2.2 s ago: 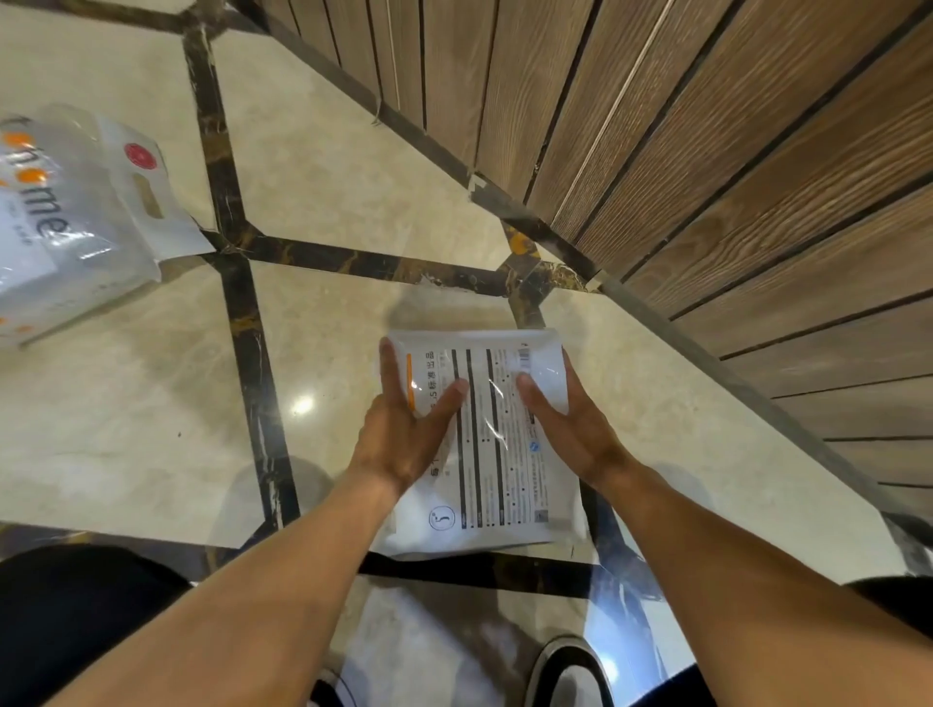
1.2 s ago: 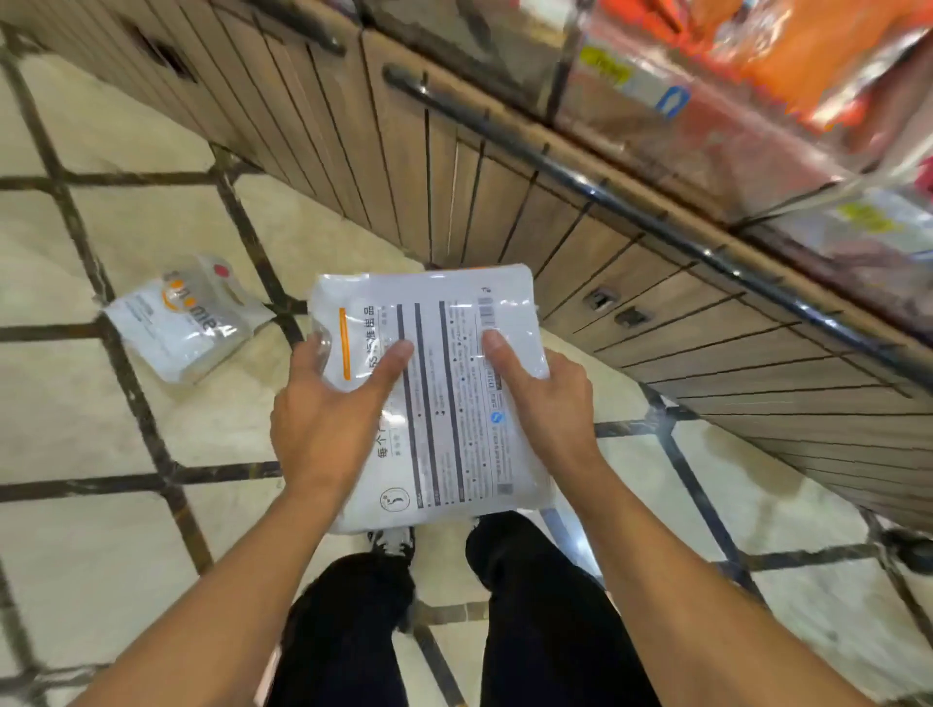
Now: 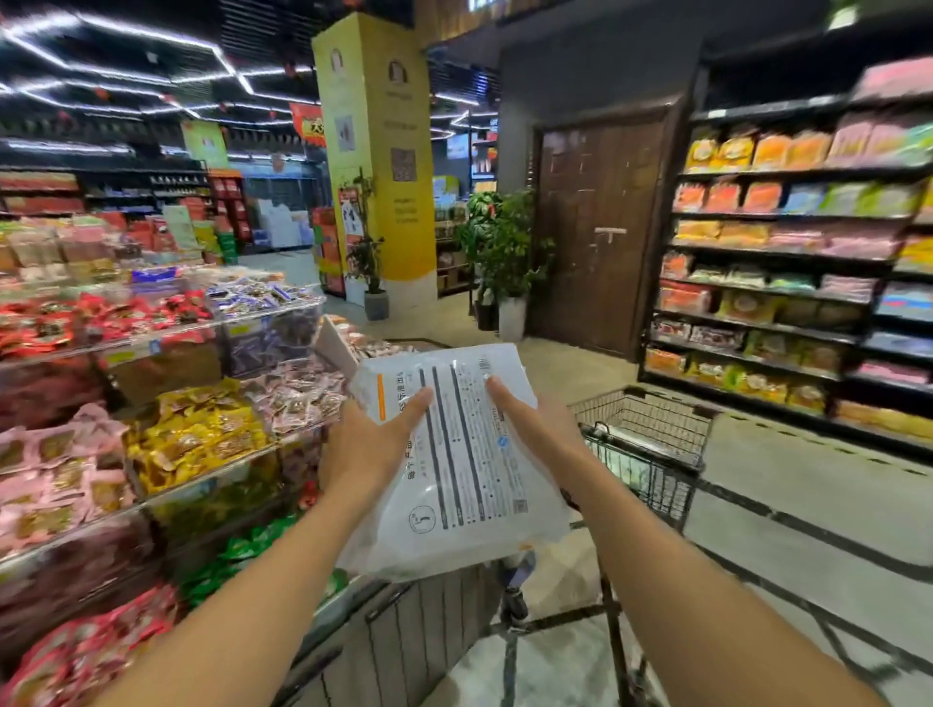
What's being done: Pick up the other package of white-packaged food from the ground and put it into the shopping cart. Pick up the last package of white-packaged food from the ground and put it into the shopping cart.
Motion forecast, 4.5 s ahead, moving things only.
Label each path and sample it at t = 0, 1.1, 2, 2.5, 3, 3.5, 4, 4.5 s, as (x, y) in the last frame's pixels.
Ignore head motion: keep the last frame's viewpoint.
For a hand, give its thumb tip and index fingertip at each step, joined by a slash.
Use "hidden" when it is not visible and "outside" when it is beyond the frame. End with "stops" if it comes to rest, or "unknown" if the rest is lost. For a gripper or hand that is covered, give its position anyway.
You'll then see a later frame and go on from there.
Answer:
white package with black stripes: (455, 458) (699, 340) (667, 368) (635, 408) (619, 425) (621, 430) (621, 430) hidden
left hand: (432, 376)/(377, 397) (683, 316)/(649, 328) (649, 353)/(621, 370) (619, 396)/(605, 418) (601, 408)/(586, 425) (608, 375)/(578, 385) (666, 362)/(636, 363) outside
right hand: (490, 375)/(491, 403) (717, 314)/(724, 315) (658, 351)/(654, 346) (628, 380)/(621, 386) (610, 407)/(605, 407) (602, 378)/(587, 373) (624, 350)/(591, 332) (752, 403)/(676, 390)

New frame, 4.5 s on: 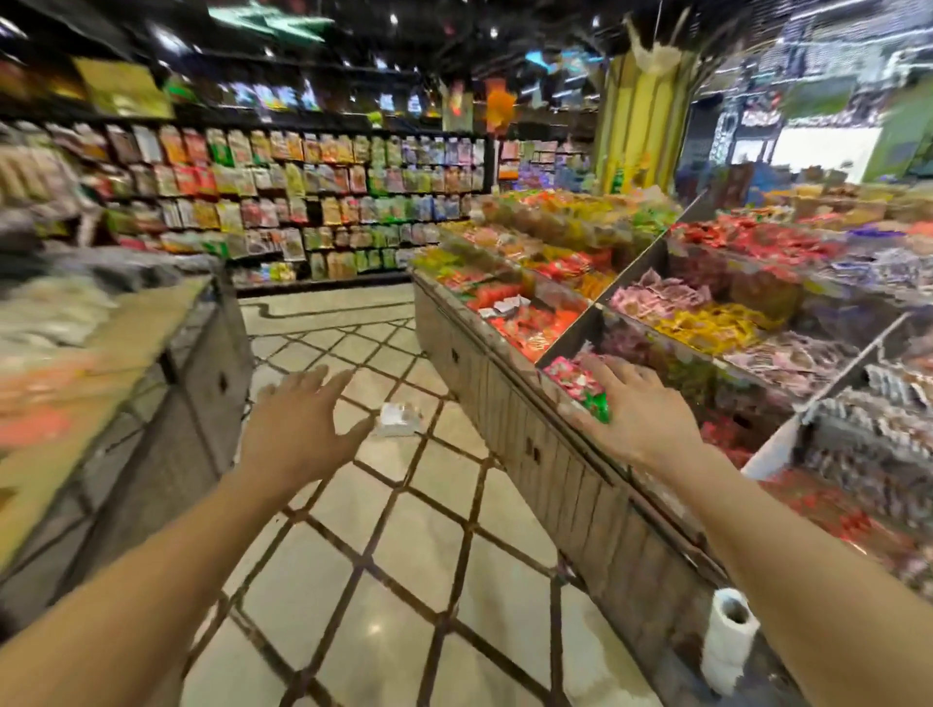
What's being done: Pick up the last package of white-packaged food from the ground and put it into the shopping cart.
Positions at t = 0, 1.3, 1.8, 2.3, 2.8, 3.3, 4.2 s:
white package with orange logo: (398, 420) (398, 420) (398, 420) (398, 420) (398, 420) (396, 420) (398, 383)
left hand: (377, 413)/(350, 362) (348, 280)/(336, 274) (370, 268)/(362, 267) (383, 329)/(376, 330) (385, 401)/(377, 400) (392, 408)/(379, 408) (394, 372)/(385, 378)
right hand: (555, 397)/(581, 352) (393, 276)/(403, 266) (398, 273)/(406, 265) (401, 332)/(410, 327) (404, 403)/(415, 401) (398, 408)/(411, 405) (403, 372)/(415, 371)

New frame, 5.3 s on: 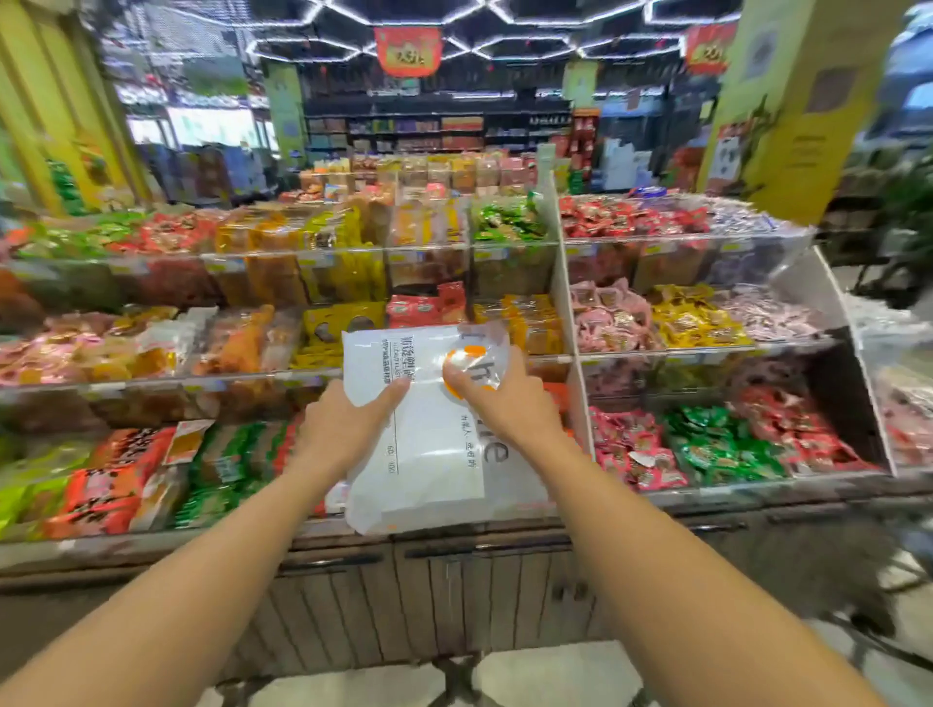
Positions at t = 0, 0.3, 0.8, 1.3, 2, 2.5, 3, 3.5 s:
white package with orange logo: (437, 426) (733, 456) outside outside outside outside outside outside
left hand: (409, 373)/(391, 383) (751, 402)/(703, 401) outside outside outside outside outside outside
right hand: (448, 367)/(508, 337) (785, 400)/(829, 390) outside outside outside outside outside outside

